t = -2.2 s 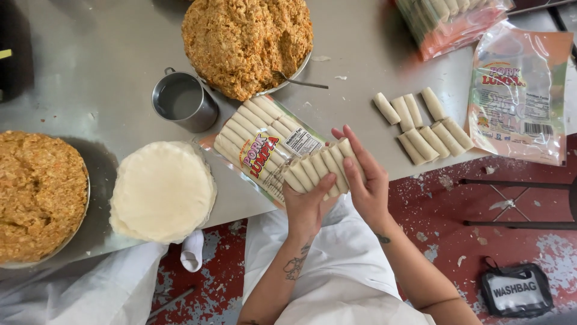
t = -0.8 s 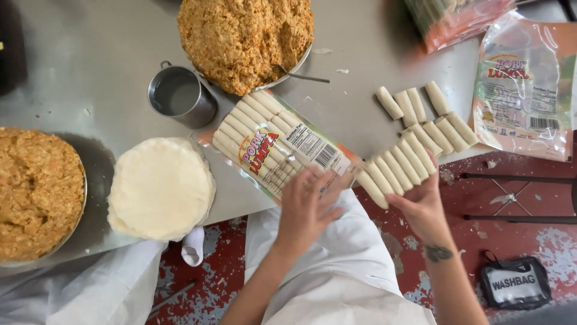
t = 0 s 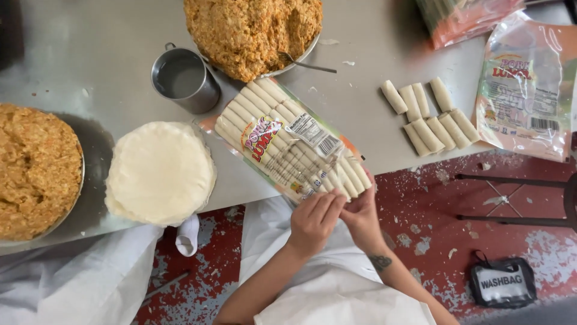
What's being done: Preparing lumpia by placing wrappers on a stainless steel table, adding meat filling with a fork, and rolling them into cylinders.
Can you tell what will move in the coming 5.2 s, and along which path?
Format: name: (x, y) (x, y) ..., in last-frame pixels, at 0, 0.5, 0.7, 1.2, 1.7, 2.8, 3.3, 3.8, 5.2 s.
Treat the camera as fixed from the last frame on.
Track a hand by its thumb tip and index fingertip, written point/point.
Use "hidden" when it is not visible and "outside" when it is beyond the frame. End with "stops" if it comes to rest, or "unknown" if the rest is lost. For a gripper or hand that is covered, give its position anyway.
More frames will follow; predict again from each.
row of lumpia rolls: (343, 178) (328, 175) (328, 167) (306, 167) (300, 168) hidden hidden hidden hidden
filled pork lumpia bag: (284, 144) (280, 145) (283, 144) (279, 140) (280, 143) (282, 149) hidden hidden outside
left hand: (342, 192)/(345, 197) (357, 186)/(352, 190) (351, 176)/(351, 186) (354, 180)/(349, 189) (350, 182)/(346, 192) (305, 232)/(306, 235) (287, 203)/(275, 202) (312, 161)/(303, 155) (312, 162)/(303, 155)
right hand: (331, 207)/(360, 167) (328, 199)/(348, 159) (331, 189)/(345, 159) (327, 166)/(328, 160) (340, 175)/(332, 175) (323, 196)/(313, 211) unknown

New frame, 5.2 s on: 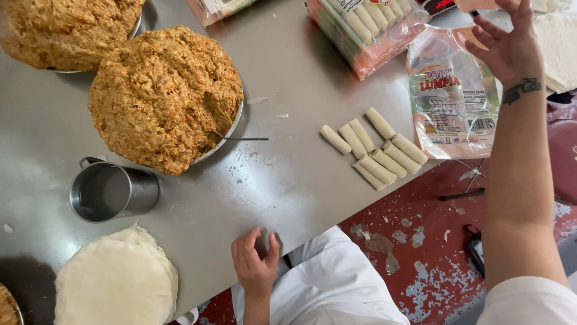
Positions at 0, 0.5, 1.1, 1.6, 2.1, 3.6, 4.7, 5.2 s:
filled pork lumpia bag: (478, 5) (446, 79) (364, 274) (260, 224) (258, 219) (257, 221) (257, 228) outside
left hand: (270, 233)/(259, 231) (269, 232)/(259, 229) (238, 294)/(223, 294) (331, 291)/(317, 285) (316, 244)/(313, 235) (303, 260)/(318, 254) (271, 287)/(266, 296) (249, 299)/(245, 306)

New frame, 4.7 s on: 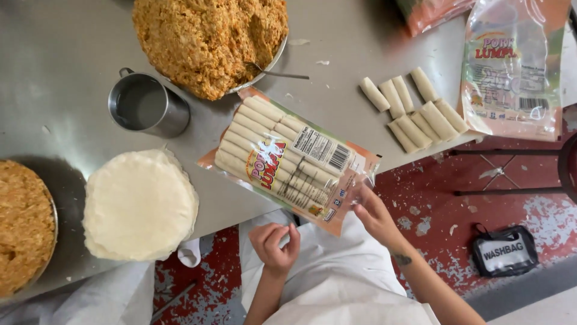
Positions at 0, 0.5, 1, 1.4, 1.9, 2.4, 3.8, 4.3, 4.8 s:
filled pork lumpia bag: (288, 161) (386, 245) outside (319, 29) stops
thin lumpia wrapper: (141, 205) (141, 205) (141, 205) (136, 204) (139, 211) (287, 211) (275, 177) (277, 172) (276, 178)
metal fork: (280, 74) (280, 74) (280, 74) (280, 74) (280, 74) (280, 74) (280, 74) (280, 74) (261, 35)
left hand: (289, 223)/(285, 229) (266, 231)/(263, 235) (209, 246)/(207, 253) (176, 221)/(170, 218) (160, 224)/(167, 219) (270, 217)/(268, 212) (297, 196)/(250, 172) (303, 201)/(248, 177) (287, 186)/(256, 162)
right hand: (354, 205)/(342, 194) (436, 143)/(429, 194) outside (384, 43)/(377, 57) (250, 211)/(242, 189) (301, 189)/(298, 185) (223, 129)/(209, 101) (260, 153)/(244, 141) (283, 37)/(261, 32)

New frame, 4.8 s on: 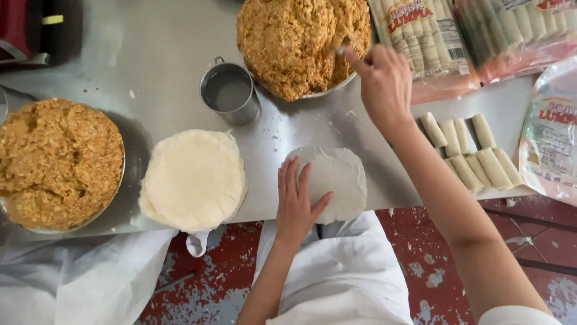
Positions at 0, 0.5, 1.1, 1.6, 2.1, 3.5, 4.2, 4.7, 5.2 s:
thin lumpia wrapper: (326, 183) (326, 183) (324, 184) (322, 182) (320, 183) (329, 171) (320, 179) (319, 173) (320, 174)
metal fork: (347, 52) (354, 68) (365, 58) (364, 108) (352, 190) (342, 90) (354, 91) stops
dollop of meat filling: hidden hidden (349, 59) (342, 106) (324, 197) (324, 184) (323, 191) (324, 185) (323, 186)
left hand: (333, 193)/(310, 164) (332, 193)/(309, 164) (333, 192)/(309, 164) (327, 199)/(307, 168) (313, 214)/(303, 176) (320, 170)/(317, 165) (303, 192)/(306, 187) (305, 182)/(310, 177) (302, 191)/(269, 179)
right hand: (364, 58)/(346, 49) (366, 64)/(346, 69) (384, 56)/(368, 52) (372, 117)/(369, 107) (356, 191)/(353, 187) (350, 102)/(333, 89) (352, 184)/(342, 178) (341, 173)/(344, 174) (355, 173)/(366, 166)

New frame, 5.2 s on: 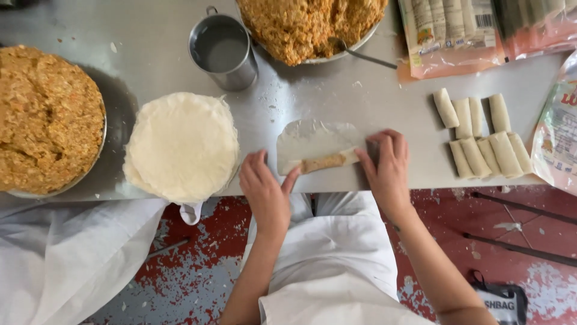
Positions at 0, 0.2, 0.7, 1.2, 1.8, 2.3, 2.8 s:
left hand: (300, 167)/(266, 152) (295, 171)/(288, 177) (322, 169)/(321, 163) (329, 171)/(325, 166) (324, 170)/(317, 149) (313, 148)/(313, 139) (317, 147)/(317, 133)
right hand: (358, 151)/(371, 144) (356, 152)/(368, 159) (338, 159)/(343, 151) (326, 165)/(322, 162) (322, 167)/(325, 156) (336, 141)/(332, 135) (332, 142)/(331, 133)

